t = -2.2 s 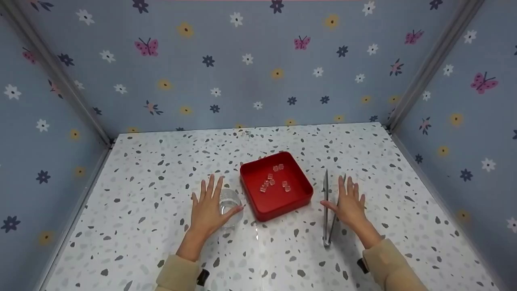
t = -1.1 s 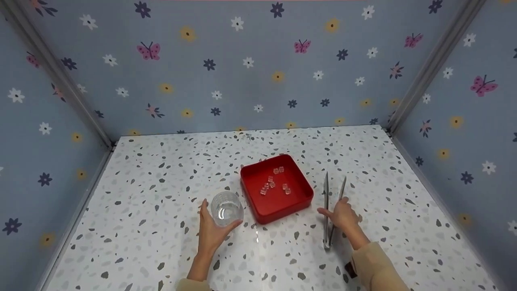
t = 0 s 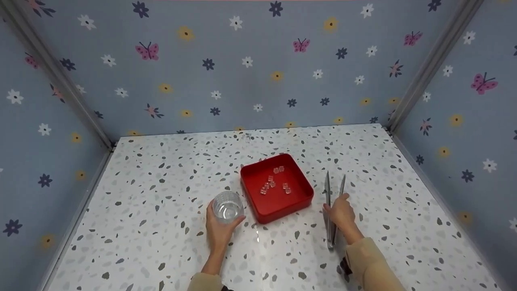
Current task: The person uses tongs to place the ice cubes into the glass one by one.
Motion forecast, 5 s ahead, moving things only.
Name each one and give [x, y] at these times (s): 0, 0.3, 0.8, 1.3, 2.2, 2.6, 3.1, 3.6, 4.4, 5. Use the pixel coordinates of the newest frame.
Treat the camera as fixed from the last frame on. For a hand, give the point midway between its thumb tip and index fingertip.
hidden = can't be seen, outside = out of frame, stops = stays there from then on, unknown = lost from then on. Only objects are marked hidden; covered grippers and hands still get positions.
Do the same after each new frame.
clear drinking glass: [227, 208] [227, 207] [228, 209] [232, 211] [236, 216] [239, 218] [241, 221] stops
metal tongs: [333, 209] [335, 208] [337, 202] [335, 198] [318, 193] stops
left hand: [224, 203] [224, 203] [226, 205] [228, 206] [232, 211] [235, 213] [238, 216] stops
right hand: [330, 196] [331, 197] [331, 192] [325, 188] [308, 187] [304, 189] [303, 191] [303, 191] stops

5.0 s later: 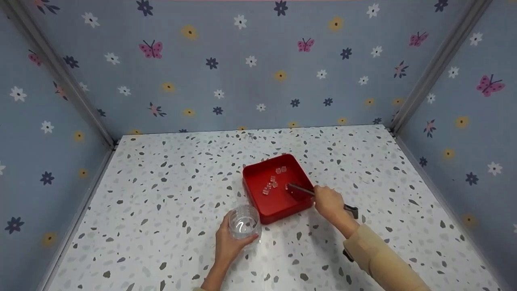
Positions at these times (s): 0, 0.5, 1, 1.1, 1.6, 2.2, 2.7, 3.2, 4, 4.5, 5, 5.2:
metal tongs: [321, 197] [322, 197] [322, 197] [321, 197] [314, 202] [301, 213] [295, 220] [291, 222] [294, 216] [301, 209] [305, 203] [308, 201]
right hand: [309, 194] [309, 192] [307, 190] [307, 191] [297, 197] [285, 208] [278, 215] [275, 217] [279, 210] [287, 202] [293, 197] [295, 194]

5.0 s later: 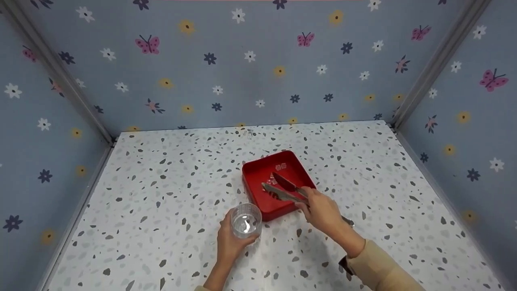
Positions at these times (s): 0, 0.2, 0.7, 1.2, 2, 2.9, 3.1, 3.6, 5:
metal tongs: [305, 200] [308, 198] [311, 193] [310, 192] [310, 191] [310, 191] [310, 190] [311, 192] [303, 197]

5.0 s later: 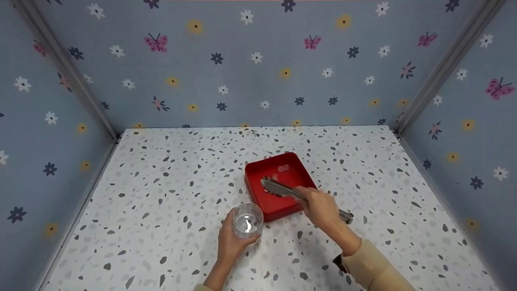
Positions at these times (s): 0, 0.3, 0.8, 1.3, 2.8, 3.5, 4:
metal tongs: [305, 199] [300, 203] [292, 212] [288, 215] [306, 200] [310, 195] [308, 194]
right hand: [289, 192] [284, 196] [276, 206] [272, 209] [294, 194] [299, 189] [298, 189]

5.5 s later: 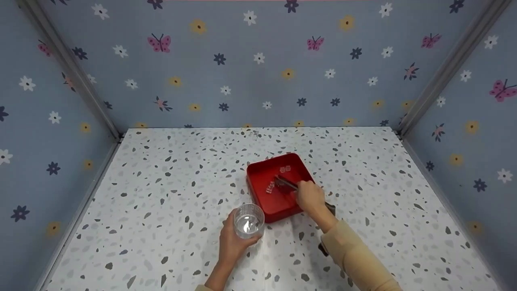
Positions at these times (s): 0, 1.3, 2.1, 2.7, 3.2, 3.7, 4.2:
metal tongs: [305, 193] [308, 193] [313, 195] [310, 203] [304, 212] [297, 220] [292, 223]
right hand: [291, 188] [296, 186] [299, 187] [294, 194] [287, 204] [279, 212] [275, 215]

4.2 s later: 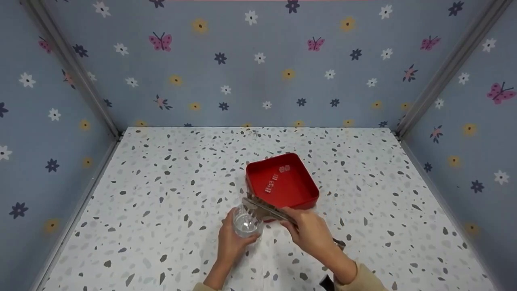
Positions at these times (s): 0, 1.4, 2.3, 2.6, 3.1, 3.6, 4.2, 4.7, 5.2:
metal tongs: [292, 221] [304, 203] [303, 197] [301, 197] [296, 199] [295, 197] stops
right hand: [274, 214] [290, 195] [289, 190] [288, 191] [284, 192] [283, 191] stops

